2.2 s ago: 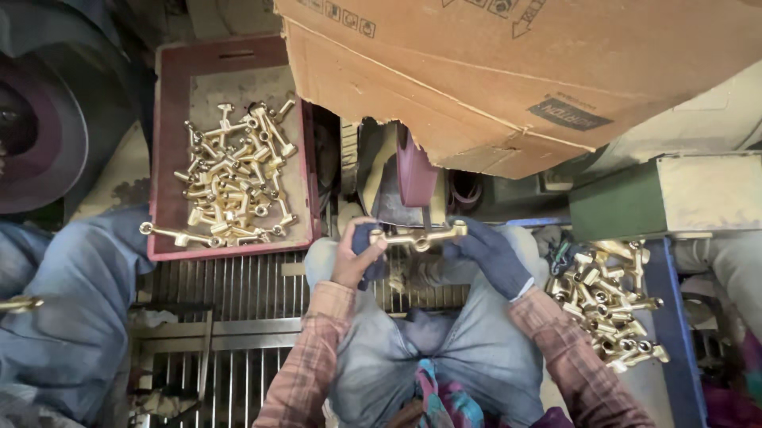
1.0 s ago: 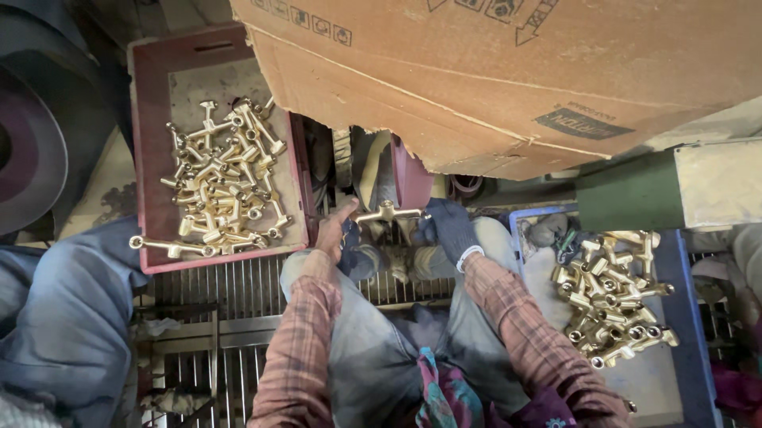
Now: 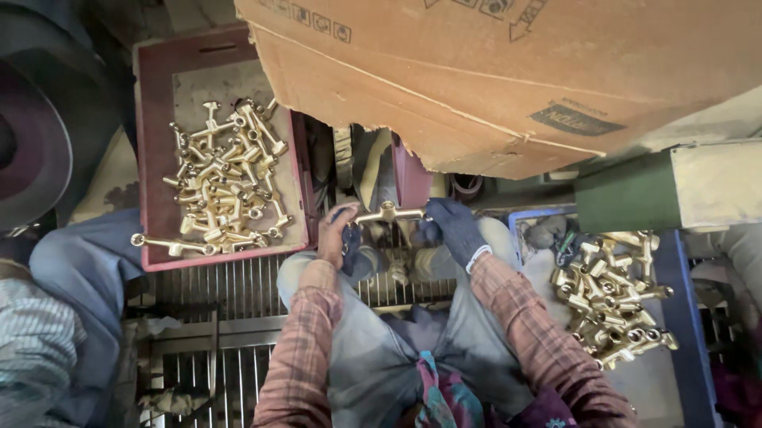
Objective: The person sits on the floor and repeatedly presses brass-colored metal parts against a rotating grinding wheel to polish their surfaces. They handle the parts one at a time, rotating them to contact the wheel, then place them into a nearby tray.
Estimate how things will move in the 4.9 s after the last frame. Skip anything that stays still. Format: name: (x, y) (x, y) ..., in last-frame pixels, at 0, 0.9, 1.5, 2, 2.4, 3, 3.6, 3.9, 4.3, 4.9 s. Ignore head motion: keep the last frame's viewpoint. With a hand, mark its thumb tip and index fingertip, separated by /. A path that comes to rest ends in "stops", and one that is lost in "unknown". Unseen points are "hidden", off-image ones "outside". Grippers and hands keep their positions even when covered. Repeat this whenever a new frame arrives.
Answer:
brass T-shaped pipe fitting: (388, 213) (397, 223) (396, 212) (431, 247) (429, 219) (427, 214) (436, 226) (430, 210) (426, 211) (409, 236)
left hand: (353, 209)/(357, 205) (359, 218)/(358, 206) (359, 208)/(364, 209) (365, 234)/(372, 232) (371, 205)/(383, 209) (383, 207)/(383, 208) (378, 220)/(384, 219) (378, 201)/(384, 202) (383, 203)/(395, 213) (358, 233)/(364, 224)
right hand: (430, 208)/(425, 217) (436, 224)/(432, 203) (432, 193)/(431, 212) (466, 240)/(462, 237) (458, 219)/(458, 201) (458, 201)/(457, 213) (469, 230)/(469, 213) (458, 211)/(461, 197) (456, 200)/(458, 212) (459, 241)/(450, 219)

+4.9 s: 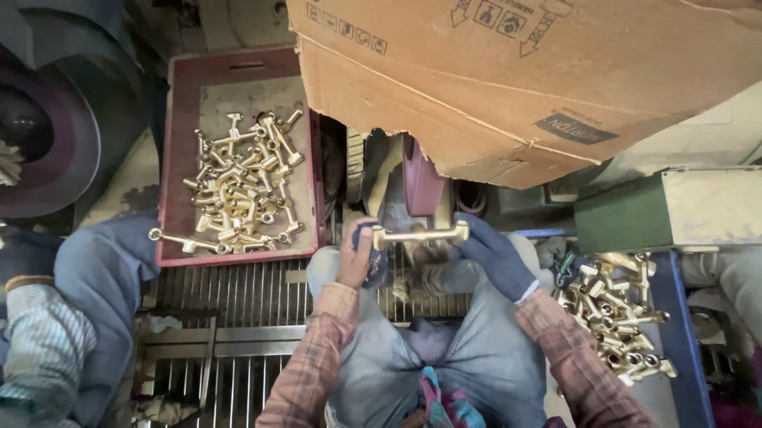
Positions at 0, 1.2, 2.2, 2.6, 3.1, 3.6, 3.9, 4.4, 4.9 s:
brass T-shaped pipe fitting: (419, 235) (397, 221) (385, 225) hidden hidden hidden hidden hidden hidden
brass T-shaped pipe fitting: hidden hidden hidden (662, 406) (626, 399) (635, 379) (630, 302) (448, 244) (434, 219)
left hand: (369, 230)/(375, 223) (352, 205)/(360, 224) (351, 205)/(349, 205) (305, 206)/(272, 190) (368, 286)/(353, 279) (386, 276)/(367, 268) (387, 273)/(369, 257) (385, 225)/(393, 226) (384, 212)/(400, 219)
right hand: (468, 241)/(459, 221) (439, 213)/(431, 221) (433, 233)/(426, 238) (540, 275)/(518, 274) (600, 390)/(603, 385) (620, 381)/(636, 377) (649, 327)/(653, 318) (482, 243)/(480, 224) (466, 215)/(466, 202)

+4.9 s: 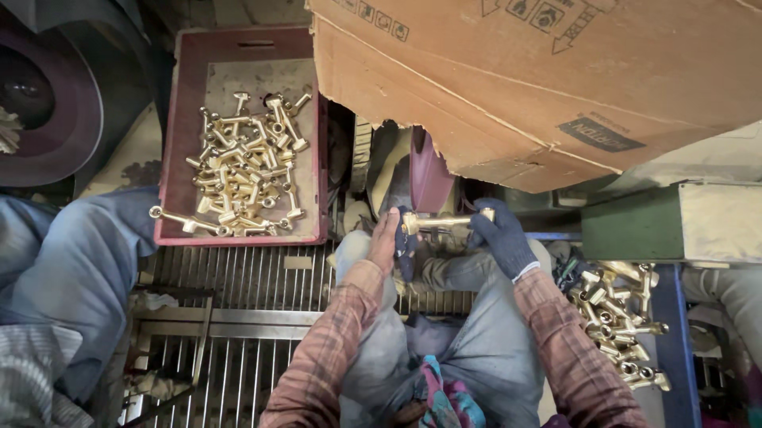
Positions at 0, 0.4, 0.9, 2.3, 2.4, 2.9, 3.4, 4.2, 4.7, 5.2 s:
brass T-shaped pipe fitting: (446, 221) (447, 215) (450, 219) (445, 212) (445, 213) (450, 219) (455, 216) (448, 208) (432, 245) (412, 212)
left hand: (393, 208)/(409, 217) (395, 206)/(410, 214) (398, 204)/(405, 207) (407, 207)/(411, 208) (408, 208)/(412, 209) (411, 214)/(422, 218) (401, 203)/(405, 202) (405, 201)/(415, 214) (393, 245)/(385, 223) (373, 208)/(370, 199)
right hand: (478, 219)/(478, 206) (476, 213)/(475, 205) (478, 221)/(483, 206) (477, 204)/(477, 216) (477, 205)/(476, 216) (477, 210)/(477, 225) (480, 220)/(489, 202) (469, 198)/(471, 213) (474, 253)/(467, 232) (445, 219)/(447, 197)

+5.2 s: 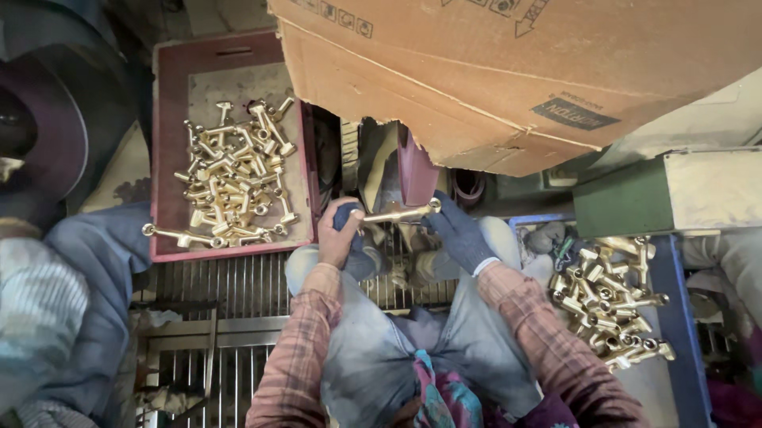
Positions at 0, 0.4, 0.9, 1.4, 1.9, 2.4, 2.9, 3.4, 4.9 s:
brass T-shaped pipe fitting: (396, 214) (399, 212) (399, 211) (390, 213) (400, 222) (399, 213) (401, 221) (435, 220) (439, 208)
left hand: (360, 214)/(357, 204) (360, 204)/(361, 205) (362, 201)/(361, 211) (348, 196)/(353, 215) (364, 221)/(361, 210) (362, 211)/(365, 205) (360, 215)/(366, 219) (383, 205)/(392, 208) (394, 209)/(407, 217)
right hand: (433, 217)/(433, 195) (433, 209)/(428, 200) (439, 200)/(430, 205) (432, 209)/(425, 207) (446, 221)/(437, 207) (440, 201)/(432, 211) (438, 208)/(437, 210) (462, 215)/(463, 203) (461, 190)/(464, 208)

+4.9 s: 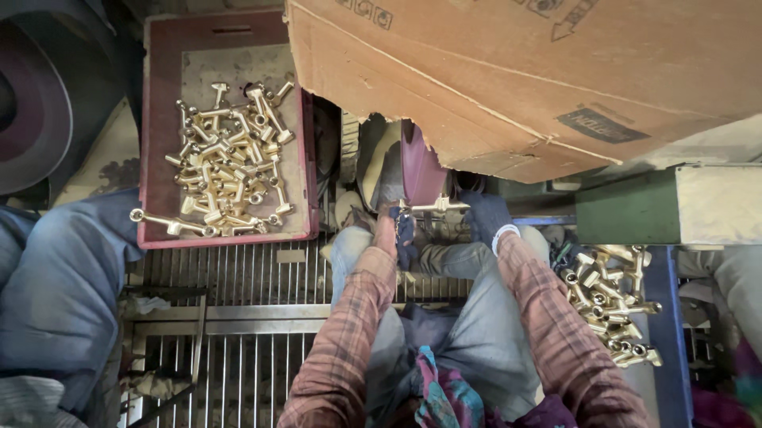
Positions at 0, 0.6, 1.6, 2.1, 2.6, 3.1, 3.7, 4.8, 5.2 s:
brass T-shaped pipe fitting: (438, 207) (445, 216) (435, 206) (408, 234) (394, 210) (392, 206) (394, 202) (399, 226) (397, 211)
left hand: (391, 205)/(404, 214) (386, 202)/(389, 207) (391, 199)/(401, 209) (358, 222)/(359, 213) (348, 193)/(353, 195) (345, 184)/(353, 198) (360, 191)/(361, 195) (359, 225)/(356, 214) (363, 202)/(362, 193)
right hand: (464, 191)/(465, 209) (473, 221)/(478, 202) (459, 195)/(459, 210) (452, 235)/(449, 209) (431, 213)/(433, 194) (433, 205)/(434, 194) (436, 198)/(428, 195) (452, 226)/(442, 211) (443, 208)/(435, 196)

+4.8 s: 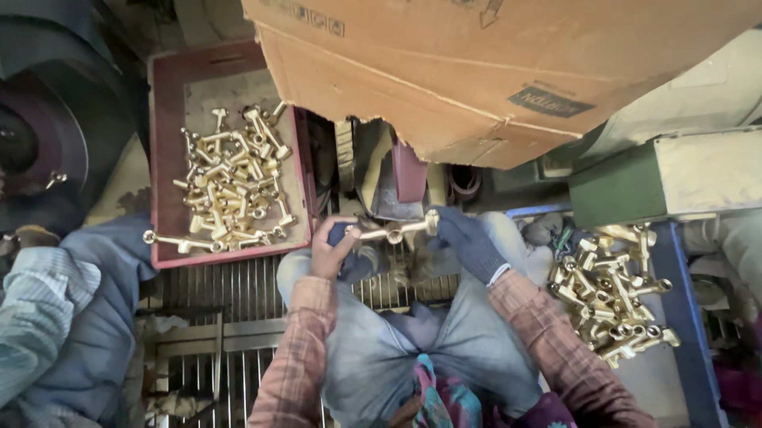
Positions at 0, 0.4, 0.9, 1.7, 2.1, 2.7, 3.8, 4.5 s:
brass T-shaped pipe fitting: (394, 231) (391, 216) (389, 210) (423, 268) (435, 243) (435, 209) (438, 217) (434, 205)
left hand: (356, 233)/(353, 223) (358, 210)/(357, 202) (352, 206)/(359, 204) (349, 251)/(357, 247) (379, 230)/(386, 227) (386, 206)/(388, 209) (381, 213)/(385, 215) (384, 204)/(396, 211)
right hand: (444, 226)/(433, 212) (434, 209)/(426, 198) (429, 193)/(423, 214) (433, 310)/(426, 281) (463, 247)/(465, 219) (456, 200)/(455, 196) (465, 218)/(471, 196) (452, 195)/(456, 208)

